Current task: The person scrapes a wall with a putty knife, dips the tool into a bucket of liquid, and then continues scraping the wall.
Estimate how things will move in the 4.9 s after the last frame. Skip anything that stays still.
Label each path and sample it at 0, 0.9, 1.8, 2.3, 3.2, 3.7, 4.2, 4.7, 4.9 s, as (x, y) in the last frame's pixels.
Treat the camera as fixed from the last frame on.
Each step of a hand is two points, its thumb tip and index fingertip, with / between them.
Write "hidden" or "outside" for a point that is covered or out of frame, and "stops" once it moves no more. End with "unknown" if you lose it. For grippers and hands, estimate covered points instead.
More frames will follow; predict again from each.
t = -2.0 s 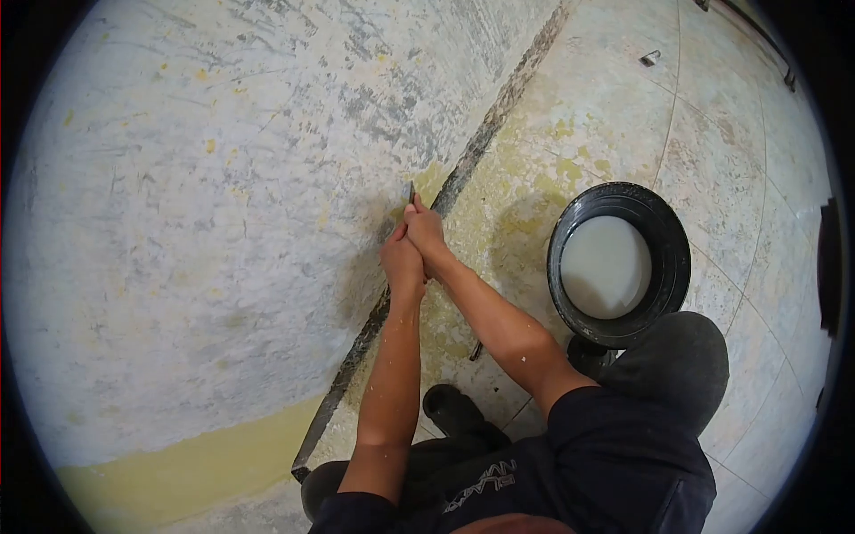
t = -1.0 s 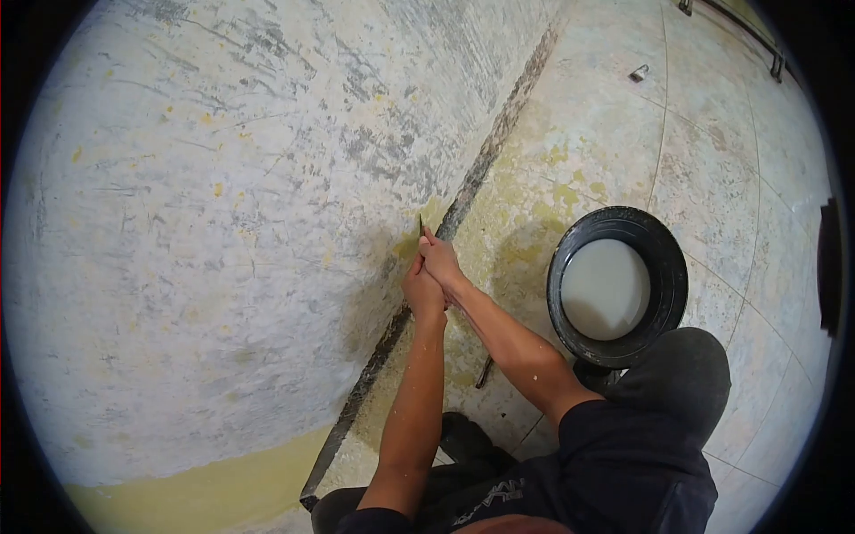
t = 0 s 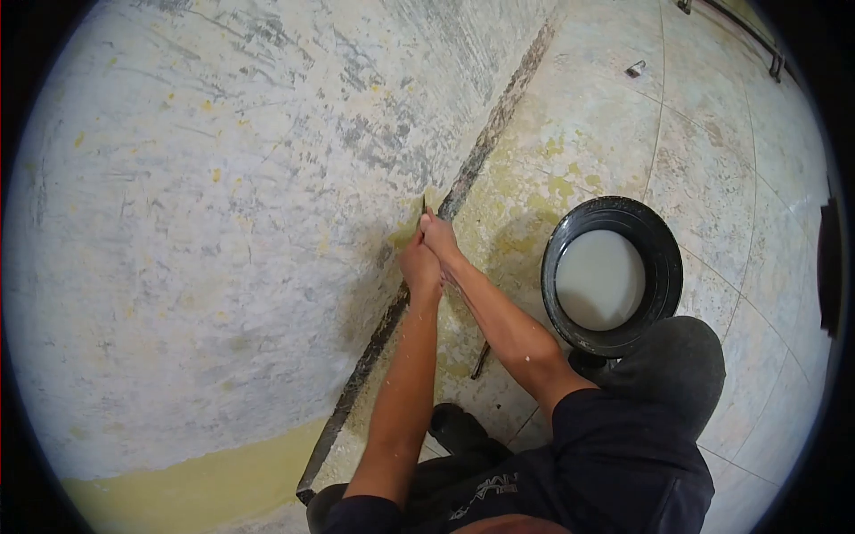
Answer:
putty knife with wooden handle: (425, 218) (430, 209) (414, 225) (424, 211) (405, 264) (400, 252) (403, 238) (397, 242) (400, 226)
left hand: (426, 227)/(430, 227) (427, 222)/(432, 220) (413, 233)/(421, 231) (416, 223)/(424, 220) (404, 282)/(409, 275) (397, 272)/(403, 264) (400, 260)/(405, 255) (394, 264)/(396, 256) (396, 247)/(399, 241)
right hand: (425, 214)/(426, 206) (428, 208)/(430, 202) (412, 226)/(418, 213) (420, 208)/(431, 198) (403, 266)/(409, 250) (400, 253)/(409, 236) (402, 244)/(411, 225) (392, 244)/(402, 223) (396, 229)/(407, 210)

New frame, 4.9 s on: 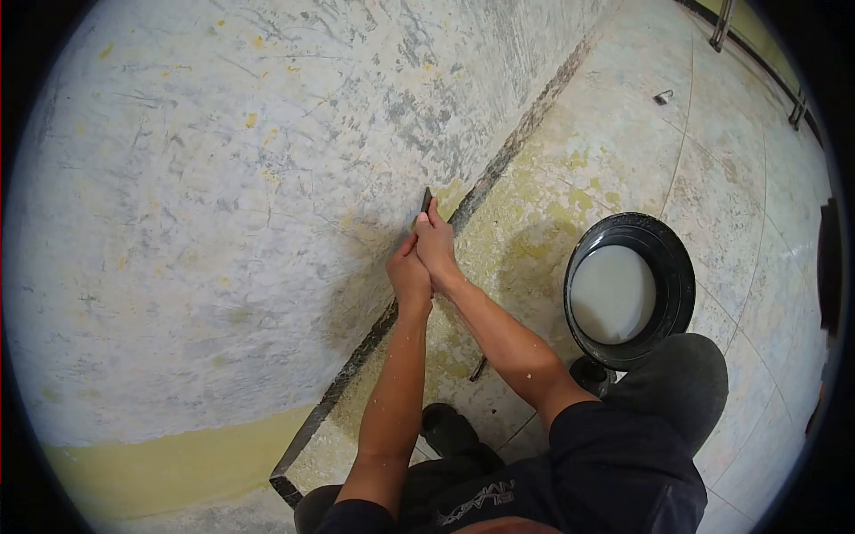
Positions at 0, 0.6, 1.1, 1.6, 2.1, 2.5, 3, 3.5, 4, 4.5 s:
putty knife with wooden handle: (425, 214) (425, 210) (438, 195) (423, 211) (421, 211) (419, 206) (414, 216) (440, 191) (416, 249) (406, 255)
left hand: (419, 234)/(422, 229) (426, 224)/(427, 219) (434, 218)/(436, 213) (422, 228)/(425, 224) (419, 236)/(421, 230) (416, 228)/(417, 219) (408, 235)/(410, 227) (431, 209)/(438, 205) (416, 272)/(416, 265) (404, 276)/(408, 271)
right hand: (420, 216)/(431, 199) (421, 213)/(430, 201) (432, 197)/(434, 191) (418, 212)/(429, 196) (416, 215)/(427, 200) (414, 205)/(430, 187) (409, 218)/(421, 200) (435, 185)/(445, 178) (413, 249)/(416, 238) (404, 260)/(413, 246)

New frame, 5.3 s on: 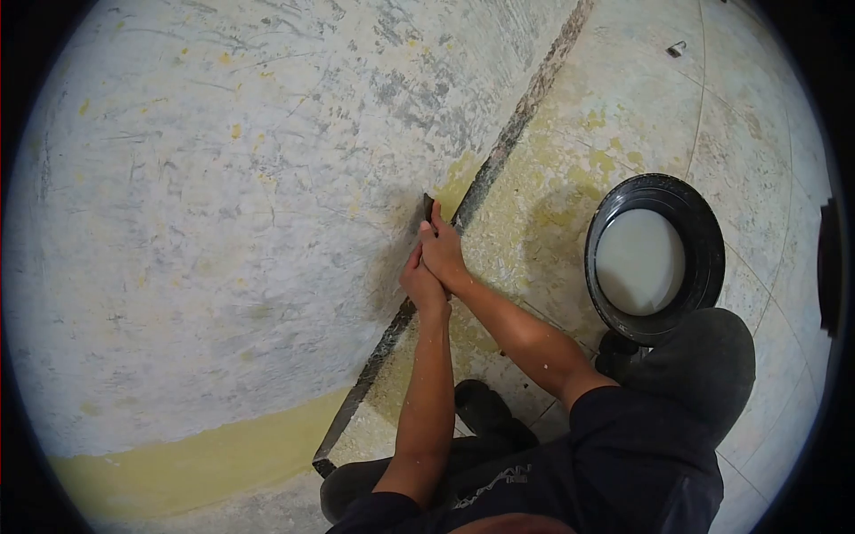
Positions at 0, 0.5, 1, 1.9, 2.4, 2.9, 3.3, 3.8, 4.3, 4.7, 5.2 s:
putty knife with wooden handle: (427, 222) (423, 231) (419, 238) (420, 230) (422, 232) (421, 225) (430, 214) (427, 232) (438, 193) (427, 228) (463, 159)
left hand: (427, 245)/(429, 238) (424, 253)/(429, 246) (422, 263)/(424, 254) (418, 253)/(421, 246) (421, 257)/(423, 248) (414, 250)/(419, 242) (423, 242)/(428, 234) (432, 254)/(435, 245) (429, 222)/(438, 214) (420, 254)/(424, 244) (467, 198)/(482, 185)
right hand: (422, 225)/(435, 205) (420, 233)/(431, 212) (415, 243)/(427, 218) (417, 230)/(429, 212) (420, 232)/(431, 214) (415, 230)/(428, 210) (424, 217)/(437, 200) (425, 235)/(433, 213) (432, 204)/(443, 188) (417, 227)/(428, 205) (473, 187)/(452, 121)

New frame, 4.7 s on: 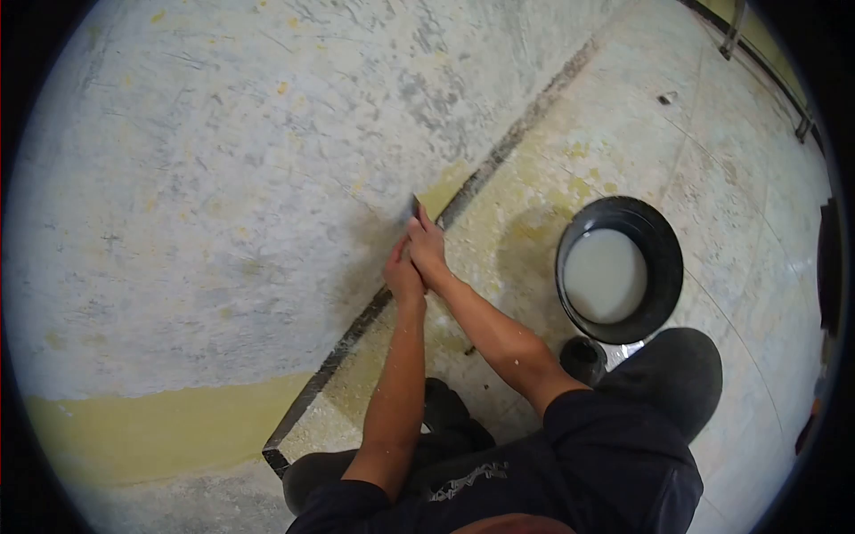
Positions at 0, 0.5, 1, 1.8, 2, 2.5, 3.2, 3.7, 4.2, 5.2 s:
putty knife with wooden handle: (415, 220) (467, 154) (631, 270) (658, 272) (672, 265) (635, 281) (629, 260) (625, 259) (630, 265) (645, 268)
left hand: (406, 242)/(409, 235) (459, 195)/(473, 187) (607, 257)/(619, 253) (589, 272)/(586, 268) (592, 268)/(587, 263) (597, 269)/(594, 264) (603, 285)/(601, 281) (603, 285)/(601, 281) (605, 283)/(602, 280) (603, 266)/(600, 261)
right hand: (408, 216)/(419, 200) (472, 178)/(464, 122) (642, 281)/(634, 269) (664, 277)/(662, 265) (690, 277)/(674, 240) (642, 302)/(644, 280) (647, 269)/(624, 237) (654, 272)/(620, 237) (660, 285)/(629, 246) (655, 276)/(651, 270)

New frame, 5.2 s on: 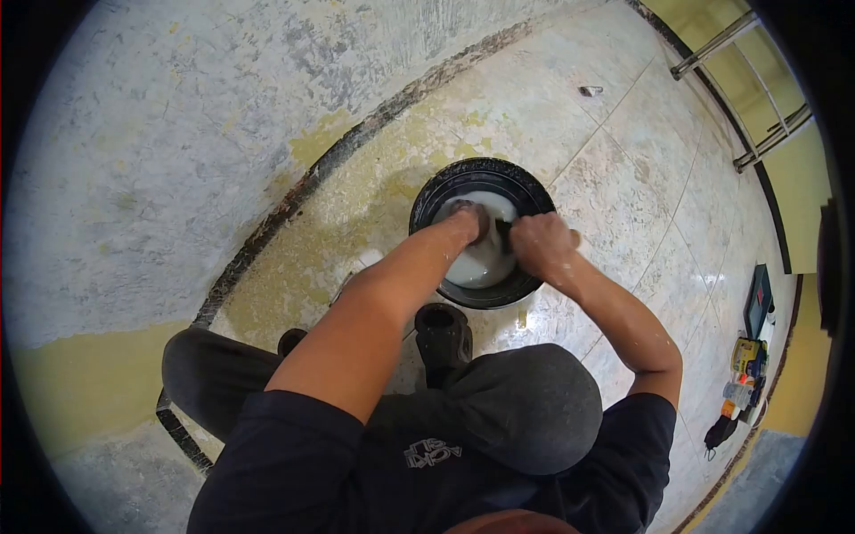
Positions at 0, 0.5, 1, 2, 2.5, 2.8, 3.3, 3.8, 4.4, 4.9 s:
putty knife with wooden handle: (516, 235) (488, 252) (512, 231) (492, 126) (346, 173) (340, 193) (336, 218) (333, 208) (279, 207) (282, 206)
left hand: (477, 231)/(476, 226) (479, 233)/(477, 227) (483, 232)/(482, 226) (303, 155)/(315, 118) (299, 190)/(306, 168) (271, 234)/(284, 213) (297, 210)/(310, 178) (273, 229)/(292, 208) (175, 167)/(153, 134) (175, 162)/(152, 132)
right hand: (526, 244)/(523, 238) (503, 280)/(498, 248) (515, 234)/(521, 238) (478, 137)/(511, 133) (345, 157)/(338, 165) (338, 180)/(334, 179) (340, 197)/(350, 191) (338, 186)/(345, 179) (277, 198)/(290, 185) (283, 194)/(295, 182)

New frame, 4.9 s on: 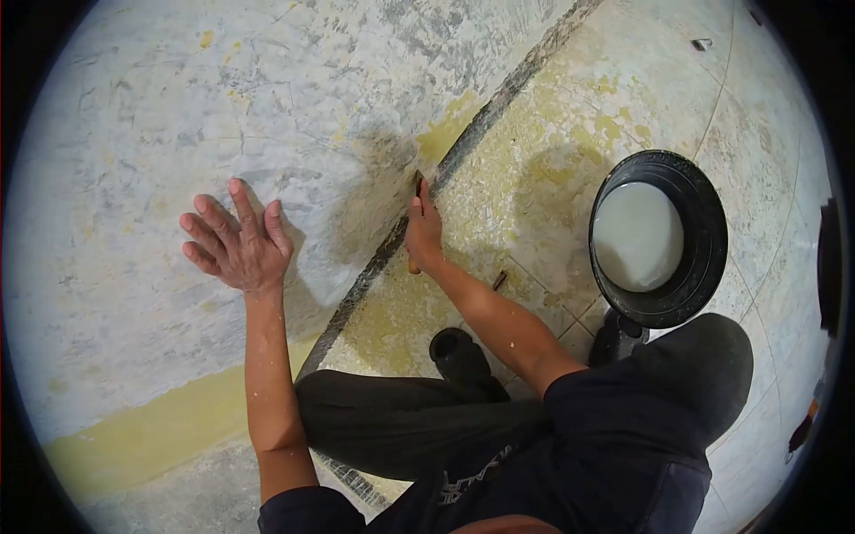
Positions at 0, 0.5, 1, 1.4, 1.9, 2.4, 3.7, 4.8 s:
putty knife with wooden handle: (417, 210) (422, 201) (426, 195) (432, 192) (417, 206) (421, 201) (414, 196) (435, 181)
right hand: (417, 198)/(426, 180) (421, 196)/(433, 174) (421, 189)/(434, 166) (422, 191)/(435, 165) (413, 196)/(425, 173) (416, 191)/(427, 170) (407, 185)/(422, 157) (437, 164)/(445, 151)

